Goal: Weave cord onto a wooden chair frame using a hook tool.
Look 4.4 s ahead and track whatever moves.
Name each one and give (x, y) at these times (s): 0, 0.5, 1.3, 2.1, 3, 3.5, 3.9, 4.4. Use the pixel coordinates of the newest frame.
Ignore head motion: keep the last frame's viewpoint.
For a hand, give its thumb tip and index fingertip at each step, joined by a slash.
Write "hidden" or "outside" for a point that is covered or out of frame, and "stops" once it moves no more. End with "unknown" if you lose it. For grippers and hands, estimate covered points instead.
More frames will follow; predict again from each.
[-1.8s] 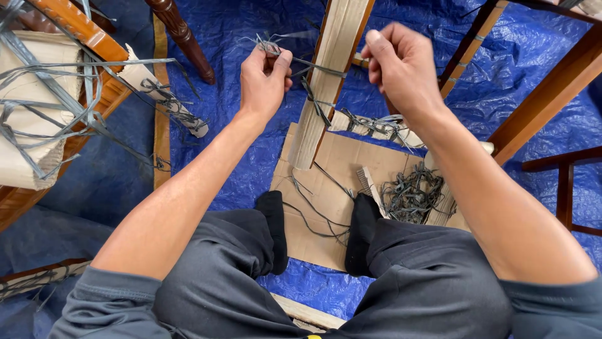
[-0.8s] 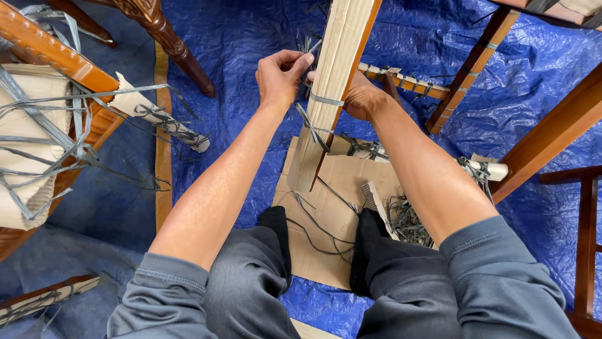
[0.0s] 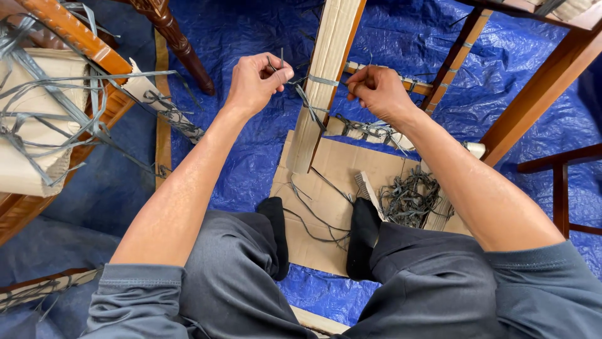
grey plastic cord with frayed end: (323, 81) (320, 86) (323, 85) (318, 85) (317, 86) (329, 70) (325, 85) (309, 50)
left hand: (290, 70)/(287, 72) (284, 86)/(281, 84) (288, 67)/(282, 68) (299, 66)/(293, 67) (280, 68)/(275, 71) (260, 46)/(259, 48) (312, 83)/(309, 72) (319, 67)/(310, 72)
right hand: (352, 87)/(349, 84) (354, 91)/(351, 89) (368, 98)/(367, 99) (335, 93)/(336, 77) (328, 97)/(333, 83) (391, 68)/(385, 89) (327, 73)/(335, 87) (318, 47)/(313, 27)

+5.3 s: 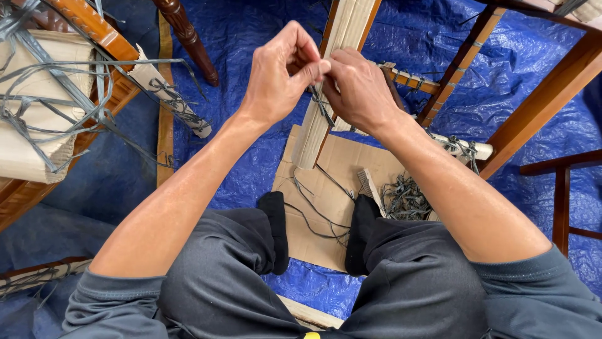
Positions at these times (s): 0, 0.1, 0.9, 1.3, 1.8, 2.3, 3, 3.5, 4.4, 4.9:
left hand: (329, 60)/(311, 59) (329, 56)/(312, 57) (321, 69)/(315, 70) (322, 46)/(329, 52) (279, 31)/(286, 39) (343, 80)/(337, 69) (311, 72)/(306, 69) (311, 86)/(301, 84) (320, 75)/(323, 65) (322, 78)/(324, 70)
right hand: (323, 81)/(329, 78) (319, 79)/(327, 76) (333, 75)/(328, 63) (333, 76)/(336, 69) (347, 91)/(359, 94) (342, 59)/(351, 65) (334, 78)/(334, 77) (325, 69)/(325, 68) (331, 70)/(329, 69) (331, 62)/(339, 63)

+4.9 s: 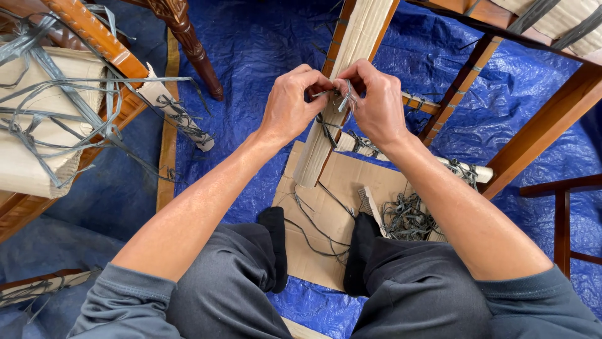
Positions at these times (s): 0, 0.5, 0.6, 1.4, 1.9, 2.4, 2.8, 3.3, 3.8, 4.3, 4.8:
grey plastic cord with frayed end: (339, 92) (332, 89) (332, 88) (334, 89) (334, 86) (336, 81) (335, 91) (346, 83) stops
left hand: (329, 93)/(330, 85) (327, 88)/(327, 84) (327, 88)/(326, 83) (333, 98)/(329, 92) (333, 94)/(325, 93) (339, 100)/(328, 96) (323, 101)/(316, 97) (295, 87)/(288, 77) (328, 103)/(330, 89) (310, 113)/(311, 102) (322, 113)/(323, 105)
right hand: (338, 78)/(345, 79) (336, 95)/(335, 86) (336, 96)/(336, 88) (341, 91)/(340, 90) (339, 83)/(340, 90) (332, 83)/(339, 89) (346, 72)/(353, 80) (397, 82)/(405, 98) (338, 224)/(343, 224) (391, 209)/(397, 200) (399, 214)/(399, 212)

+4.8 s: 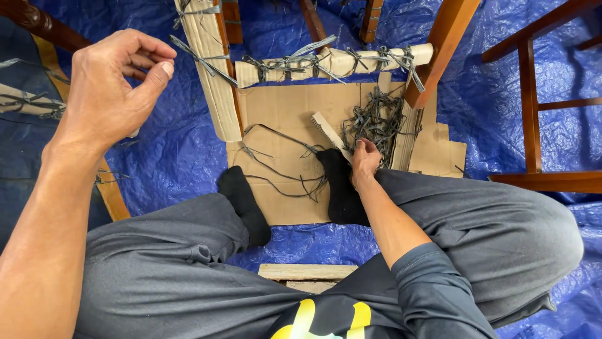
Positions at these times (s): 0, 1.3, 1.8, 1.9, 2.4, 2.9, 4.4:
short grey plastic cord: (365, 143) (253, 164) (243, 116) (238, 122) (260, 145) (341, 111) (231, 92)
left hand: (168, 63)/(166, 51) (263, 181)/(285, 159) (243, 98)/(253, 118) (230, 83)/(244, 106) (247, 131)/(250, 107) (273, 197)/(275, 167) (194, 85)/(199, 83)
right hand: (360, 141)/(360, 138) (262, 189)/(250, 180) (260, 153)/(249, 148) (260, 154)/(251, 161) (279, 141)/(265, 155) (340, 105)/(326, 110) (257, 97)/(261, 109)

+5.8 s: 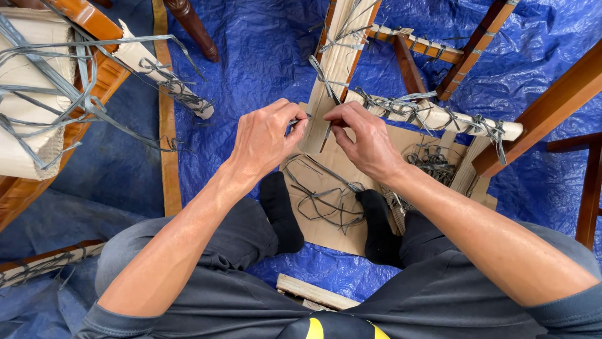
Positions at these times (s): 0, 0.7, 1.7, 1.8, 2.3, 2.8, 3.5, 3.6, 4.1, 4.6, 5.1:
short grey plastic cord: (318, 120) (303, 126) (312, 129) (312, 124) (311, 112) (323, 110) (323, 111) (327, 112) (312, 105) stops
left hand: (303, 122)/(301, 121) (289, 110)/(282, 108) (313, 107)/(310, 114) (314, 106)/(307, 116) (307, 103)/(312, 108) (281, 70)/(286, 77) (323, 103)/(315, 107) (324, 102)/(317, 105) (294, 70)/(295, 78) (311, 113)/(307, 115) (307, 111)/(313, 102)
right hand: (334, 128)/(328, 116) (332, 140)/(330, 135) (318, 134)/(317, 126) (319, 132)/(317, 123) (322, 126)/(323, 119) (353, 123)/(353, 123) (322, 119)/(321, 108) (324, 112)/(327, 107) (329, 111)/(324, 109) (316, 112)/(311, 104) (320, 112)/(319, 109)

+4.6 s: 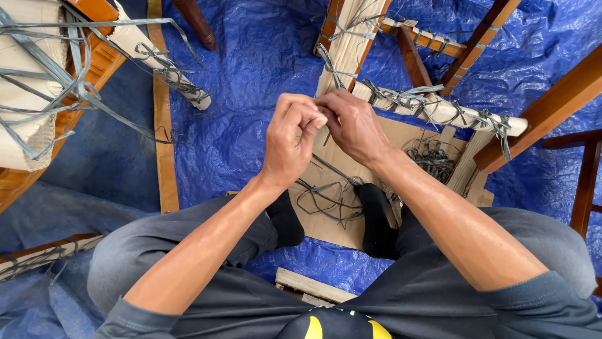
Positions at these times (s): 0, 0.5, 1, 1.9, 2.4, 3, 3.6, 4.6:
short grey plastic cord: hidden hidden hidden hidden (328, 197) (326, 161) (324, 116) (308, 100)
left hand: (319, 112)/(314, 114) (313, 110)/(319, 101) (322, 104)/(317, 102) (306, 84)/(301, 87) (282, 80)/(283, 76) (264, 101)/(262, 98) (302, 106)/(319, 89) (256, 78)/(258, 81)
right hand: (322, 111)/(317, 103) (327, 112)/(326, 108) (328, 107)/(333, 102) (341, 123)/(350, 122) (332, 195)/(333, 193) (325, 172)/(327, 164) (338, 108)/(345, 108) (362, 127)/(359, 125)

